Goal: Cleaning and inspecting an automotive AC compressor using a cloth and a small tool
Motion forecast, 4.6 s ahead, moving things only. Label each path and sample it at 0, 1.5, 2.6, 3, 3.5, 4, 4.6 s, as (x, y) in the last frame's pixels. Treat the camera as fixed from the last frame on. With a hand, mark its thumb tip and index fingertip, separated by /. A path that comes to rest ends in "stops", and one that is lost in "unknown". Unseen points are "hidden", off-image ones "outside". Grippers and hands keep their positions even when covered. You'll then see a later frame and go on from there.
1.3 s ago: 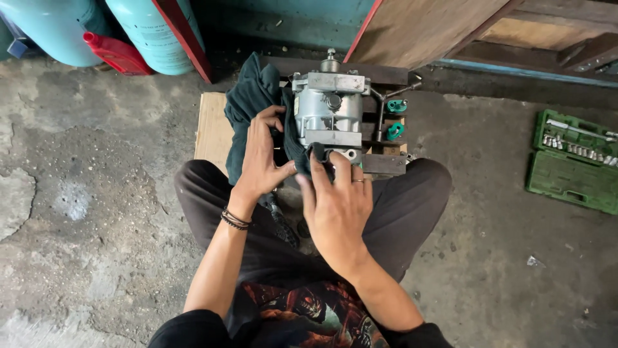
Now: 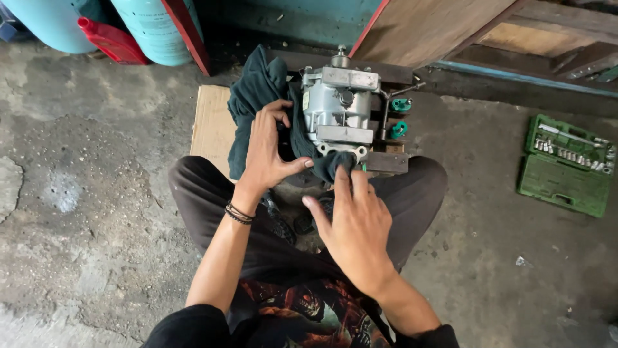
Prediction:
dark green cloth: (262, 102) (265, 99) (273, 110) stops
left hand: (317, 163)/(288, 126) (312, 167)/(283, 129) (281, 176)/(280, 177) (286, 175)/(283, 182) (289, 166)/(288, 172) (293, 172)/(294, 172) (296, 166)/(294, 172)
right hand: (311, 197)/(342, 166) (320, 186)/(316, 181) (285, 181)/(283, 168) (290, 182)/(285, 173) (294, 178)/(292, 173) (294, 178)/(300, 181) (303, 179)/(302, 174)

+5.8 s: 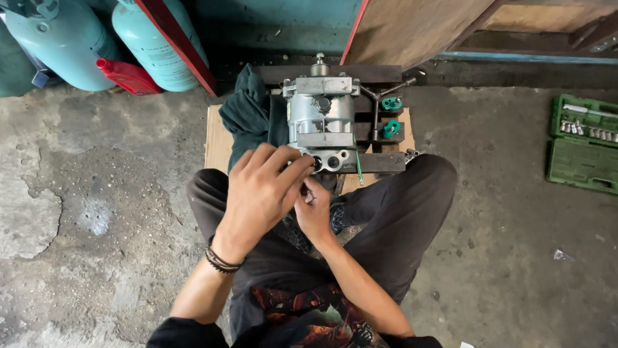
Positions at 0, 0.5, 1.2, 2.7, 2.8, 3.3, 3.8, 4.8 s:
left hand: (304, 164)/(311, 160) (299, 155)/(311, 157) (310, 162)/(313, 167) (306, 158)/(306, 156) (303, 161)/(307, 153) (312, 163)/(316, 158) (311, 170)/(312, 157) (317, 163)/(316, 158)
right hand: (290, 185)/(289, 184) (291, 187)/(290, 190) (296, 189)/(293, 194) (289, 180)/(288, 181) (288, 180)/(288, 180) (287, 184)/(284, 175) (275, 200)/(275, 190) (297, 221)/(293, 214)

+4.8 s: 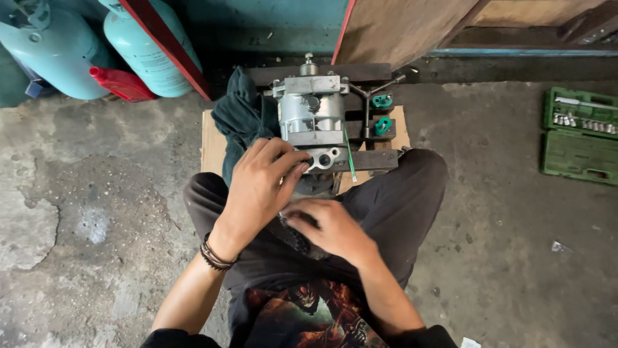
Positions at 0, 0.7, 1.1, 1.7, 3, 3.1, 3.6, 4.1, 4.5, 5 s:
green plastic port cap with bolt: (383, 126) (383, 128) (388, 122) (363, 176) (281, 190) (286, 189) (302, 175) (315, 137) (297, 150) (296, 156)
left hand: (307, 162)/(307, 157) (290, 182)/(275, 170) (283, 187)/(274, 174) (355, 207)/(348, 172) (293, 202)/(287, 180) (301, 199)/(290, 179) (317, 203)/(305, 175) (288, 177)/(283, 155) (280, 170)/(277, 153) (280, 169)/(279, 151)
right hand: (290, 221)/(287, 214) (375, 138)/(381, 116) (384, 130)/(387, 123) (375, 181)/(368, 177) (323, 208)/(323, 192) (311, 207)/(313, 183) (304, 194)/(312, 157) (330, 155)/(322, 123) (314, 160)/(305, 134) (313, 166)/(307, 142)

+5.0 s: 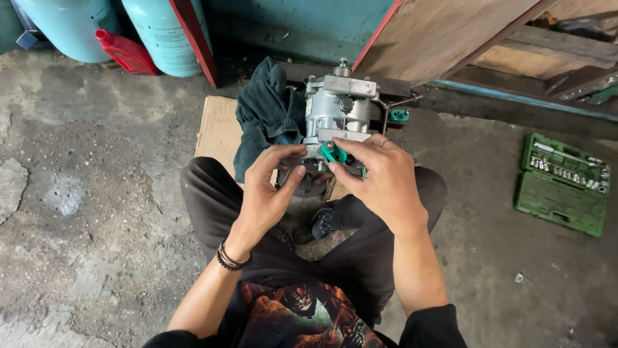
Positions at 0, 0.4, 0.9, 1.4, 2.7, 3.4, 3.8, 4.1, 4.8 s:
left hand: (303, 164)/(306, 146) (323, 162)/(326, 136) (327, 155)/(333, 138) (328, 156)/(332, 144) (326, 159)/(328, 144) stops
right hand: (336, 166)/(334, 142) (332, 164)/(331, 143) (330, 163)/(334, 142) (332, 165)/(337, 149) (335, 168)/(336, 152) (344, 158)/(338, 156) (340, 156)/(342, 161) (341, 150)/(343, 155) (332, 144)/(331, 150)

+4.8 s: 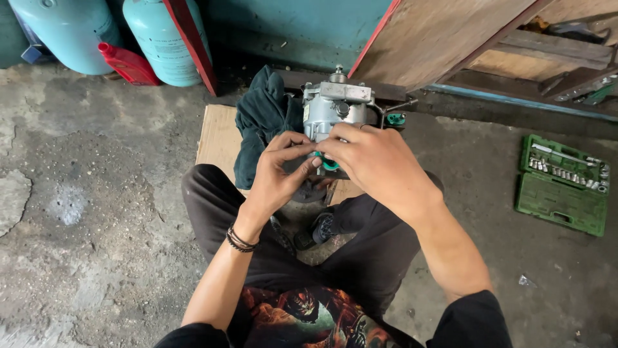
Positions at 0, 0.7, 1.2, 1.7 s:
left hand: (321, 160)/(323, 146) (321, 161)/(322, 146) (319, 159)/(319, 144) (309, 168)/(305, 149)
right hand: (328, 147)/(327, 153) (328, 145)/(328, 147) (311, 133)/(346, 150) (424, 125)/(428, 131)

